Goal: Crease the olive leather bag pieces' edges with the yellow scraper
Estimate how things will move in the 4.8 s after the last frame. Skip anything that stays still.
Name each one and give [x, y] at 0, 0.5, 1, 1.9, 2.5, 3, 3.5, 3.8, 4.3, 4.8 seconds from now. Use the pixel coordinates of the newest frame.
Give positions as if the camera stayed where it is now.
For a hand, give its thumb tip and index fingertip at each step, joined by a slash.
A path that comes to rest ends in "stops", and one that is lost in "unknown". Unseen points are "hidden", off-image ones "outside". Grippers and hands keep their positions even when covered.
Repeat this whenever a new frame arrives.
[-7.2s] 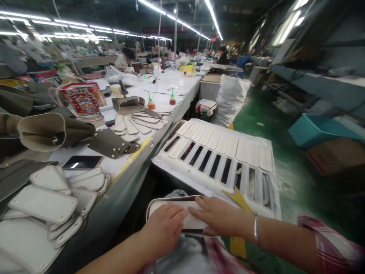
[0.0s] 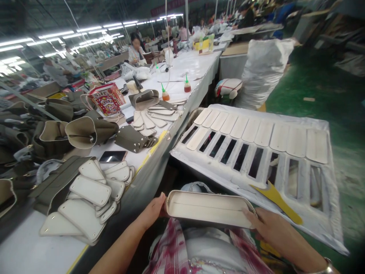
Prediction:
olive leather bag with cream base panel: [210, 210] [204, 210] [203, 211] [211, 211] [212, 210] [212, 209] [214, 207] [208, 210] [202, 210] [202, 210]
left hand: [166, 194]/[171, 210] [175, 201]/[172, 213] [174, 202]/[169, 213] [164, 191]/[168, 209] [173, 196]/[169, 208] [172, 198]/[167, 203] [176, 197]/[167, 202] [176, 201]/[168, 207] [233, 240]/[243, 219] [234, 240]/[241, 217]
right hand: [257, 216]/[248, 215] [259, 220]/[256, 223] [252, 211]/[258, 229] unknown

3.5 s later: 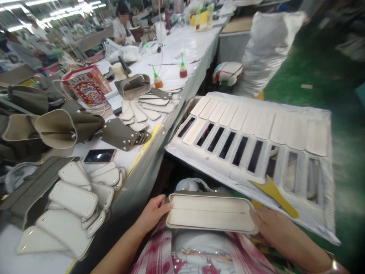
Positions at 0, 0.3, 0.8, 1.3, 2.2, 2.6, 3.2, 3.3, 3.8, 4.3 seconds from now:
olive leather bag with cream base panel: [212, 213] [205, 219] [198, 217] [198, 216] [209, 218] [205, 219] [213, 226] [215, 230] [222, 235] [218, 230]
left hand: [169, 204]/[159, 210] [170, 209]/[161, 215] [233, 250]/[244, 226] [234, 250]/[241, 223] [168, 212]/[168, 199] [171, 212]/[174, 198] [227, 216]/[238, 211] [230, 219]/[239, 220] unknown
right hand: [251, 214]/[250, 224] [256, 207]/[261, 236] [250, 218]/[263, 240] [247, 215]/[255, 223] [249, 220]/[236, 207] [251, 230]/[241, 220] [250, 215]/[239, 207] [250, 216]/[239, 215] [252, 220]/[240, 218] [239, 213]/[234, 212]

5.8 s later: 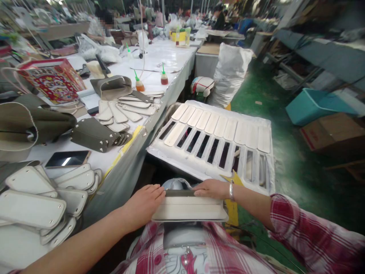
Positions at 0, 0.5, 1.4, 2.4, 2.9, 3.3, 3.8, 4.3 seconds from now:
olive leather bag with cream base panel: [189, 208] [187, 211] [188, 209] [185, 206] [182, 206] [180, 207] [185, 211] [183, 205]
left hand: [155, 205]/[166, 195] [205, 229]/[204, 225] [204, 218]/[202, 218] [179, 213]/[178, 215] [160, 215]/[159, 216] [149, 215]/[153, 216] [154, 215]/[158, 200] [213, 223]/[211, 194]
right hand: [195, 194]/[192, 196] [226, 232]/[224, 229] unknown

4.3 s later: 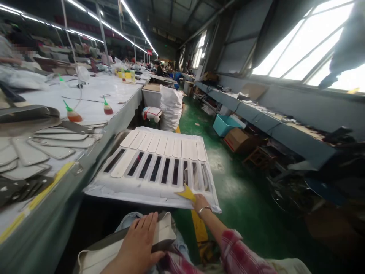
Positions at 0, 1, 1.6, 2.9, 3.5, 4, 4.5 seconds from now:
olive leather bag with cream base panel: [124, 247] [137, 250] [132, 246] [130, 247] [135, 248] [138, 252] [141, 257]
yellow scraper: [189, 195] [192, 213] [181, 226] [180, 213] [183, 213] [184, 222] [187, 227]
left hand: [159, 251]/[157, 216] [160, 252]/[165, 213] [162, 216]/[168, 216] [160, 210]/[163, 218] [164, 213]/[167, 223] [167, 217]/[168, 224] [171, 219]/[173, 221]
right hand: [192, 203]/[192, 200] [187, 207]/[192, 215] [171, 212]/[177, 216] [158, 205]/[166, 210] [160, 211]/[167, 215] [164, 214]/[167, 218] [170, 219]/[170, 221]

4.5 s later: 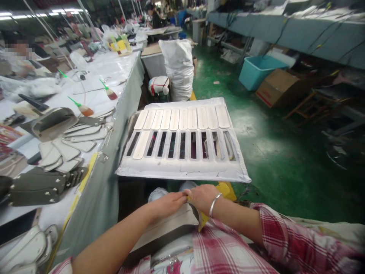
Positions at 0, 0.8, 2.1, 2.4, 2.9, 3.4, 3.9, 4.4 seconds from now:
olive leather bag with cream base panel: [163, 230] [153, 226] [148, 223] [146, 224] [148, 225] [148, 224] [148, 225] [152, 225]
yellow scraper: [210, 199] [216, 236] [195, 219] [192, 213] [203, 175] [205, 181] [206, 186] hidden
left hand: [188, 198]/[193, 197] [192, 230]/[184, 190] [174, 218]/[185, 191] [177, 215]/[183, 187] [184, 229]/[180, 194] [184, 223]/[182, 194] [185, 223]/[181, 193] [185, 231]/[177, 198]
right hand: [188, 196]/[189, 197] [214, 238]/[211, 239] [189, 212]/[191, 214] [187, 209]/[191, 211] [195, 172]/[195, 170] unknown

